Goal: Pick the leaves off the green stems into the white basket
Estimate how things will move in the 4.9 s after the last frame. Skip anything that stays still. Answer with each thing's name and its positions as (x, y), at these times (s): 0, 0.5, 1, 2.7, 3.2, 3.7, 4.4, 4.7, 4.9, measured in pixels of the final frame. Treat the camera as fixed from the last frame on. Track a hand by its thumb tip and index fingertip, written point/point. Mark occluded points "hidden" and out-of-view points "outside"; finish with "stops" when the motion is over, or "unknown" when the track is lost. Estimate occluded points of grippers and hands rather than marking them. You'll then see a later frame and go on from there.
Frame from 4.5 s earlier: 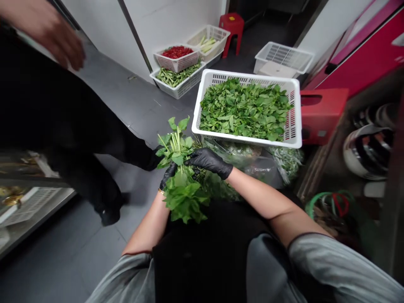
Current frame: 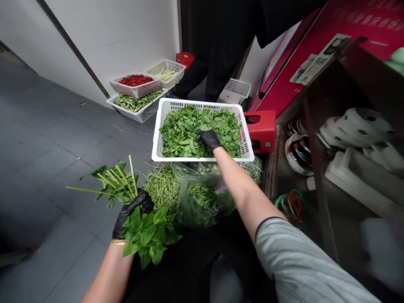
bunch of leafy green stems: (137, 215) (155, 198) (169, 185) (151, 202) (137, 206) (149, 211) (152, 211) (155, 207) (161, 211)

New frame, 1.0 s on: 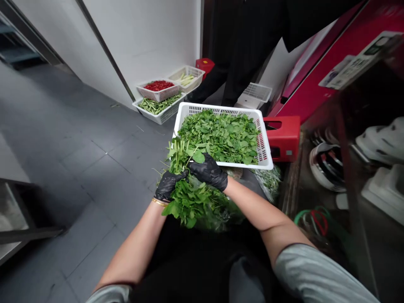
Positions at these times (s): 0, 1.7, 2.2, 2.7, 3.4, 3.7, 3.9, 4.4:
bunch of leafy green stems: (185, 183) (168, 197) (156, 200) (167, 205) (169, 206) (171, 203) (176, 207) (152, 199)
left hand: (191, 173)/(184, 171) (171, 183)/(169, 181) (165, 185)/(166, 180) (177, 197)/(173, 187) (175, 197)/(171, 188) (177, 195)/(175, 192) (181, 194)/(178, 192) (158, 185)/(159, 181)
right hand: (190, 167)/(188, 169) (181, 181)/(181, 190) (175, 163)/(177, 168) (179, 169)/(175, 170) (201, 166)/(199, 169) (175, 192)/(179, 196) (188, 201)/(188, 200) (219, 137)/(217, 139)

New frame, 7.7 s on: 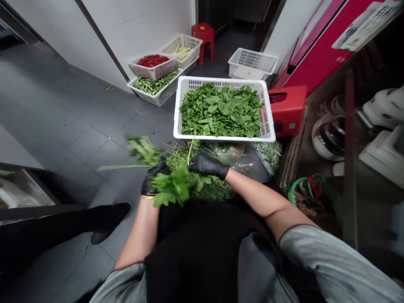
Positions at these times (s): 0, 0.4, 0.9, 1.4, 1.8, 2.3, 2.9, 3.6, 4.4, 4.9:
bunch of leafy green stems: (162, 173) (179, 175) (184, 177) (169, 167) (176, 173) (180, 177) (181, 179) (180, 177) (171, 179) (178, 177)
left hand: (162, 158)/(163, 159) (184, 161)/(178, 168) (190, 171)/(183, 163) (174, 158)/(175, 158) (179, 164)/(179, 162) (185, 169)/(179, 163) (189, 172)/(182, 163) (181, 165)/(178, 167) (175, 168)/(174, 167) (182, 170)/(179, 167)
right hand: (184, 169)/(194, 171) (184, 178)/(191, 180) (188, 159)/(197, 161) (227, 109)/(230, 102) (183, 152)/(189, 157) (182, 164)/(190, 165) (184, 163)/(187, 163) (199, 140)/(199, 137) (184, 155)/(185, 157) (196, 131)/(193, 137)

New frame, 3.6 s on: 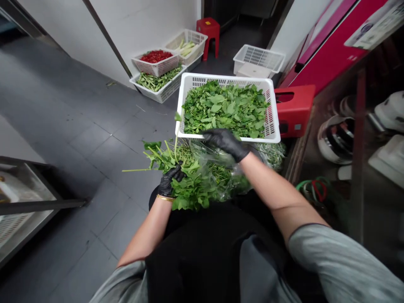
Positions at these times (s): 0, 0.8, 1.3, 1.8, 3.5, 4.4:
bunch of leafy green stems: (181, 178) (172, 180) (179, 178) (174, 174) (164, 180) (175, 185)
left hand: (182, 165)/(180, 167) (176, 168)/(175, 167) (183, 171)/(181, 167) (174, 165)/(172, 163) (165, 168)/(166, 162) (176, 172)/(177, 164)
right hand: (201, 140)/(202, 137) (185, 155)/(187, 158) (199, 131)/(196, 137) (184, 160)/(186, 161) (231, 111)/(228, 107) (180, 174)/(184, 181)

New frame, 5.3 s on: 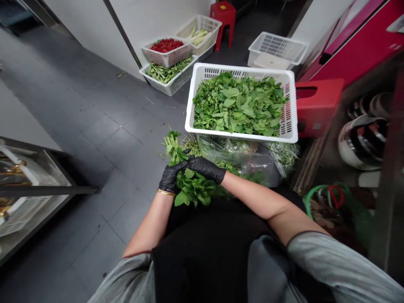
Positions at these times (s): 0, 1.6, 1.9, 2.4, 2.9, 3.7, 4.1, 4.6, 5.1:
bunch of leafy green stems: (185, 172) (179, 174) (183, 172) (182, 174) (189, 173) (180, 167) (187, 163) (186, 165) (190, 170)
left hand: (189, 162)/(188, 154) (185, 163)/(180, 154) (186, 162)/(183, 159) (181, 165)/(180, 161) (187, 166)/(182, 162) (179, 155)/(177, 155) (190, 159)/(185, 150) (186, 159)/(181, 152) (187, 162)/(187, 158)
right hand: (182, 164)/(185, 169) (179, 170)/(175, 154) (185, 168)/(180, 152) (203, 137)/(196, 140) (192, 159)/(196, 167) (199, 164)/(195, 167) (180, 144)/(184, 147) (179, 148)/(182, 149) (188, 148)/(187, 150)

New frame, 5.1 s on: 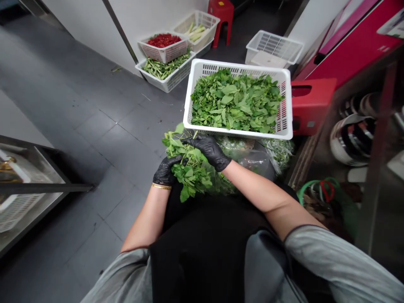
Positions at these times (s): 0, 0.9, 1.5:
bunch of leafy green stems: (188, 165) (186, 175) (190, 171)
left hand: (185, 157)/(186, 154) (182, 164)/(178, 170) (186, 163)/(180, 158)
right hand: (186, 143)/(185, 145) (198, 149)/(200, 153) (187, 149)/(183, 147)

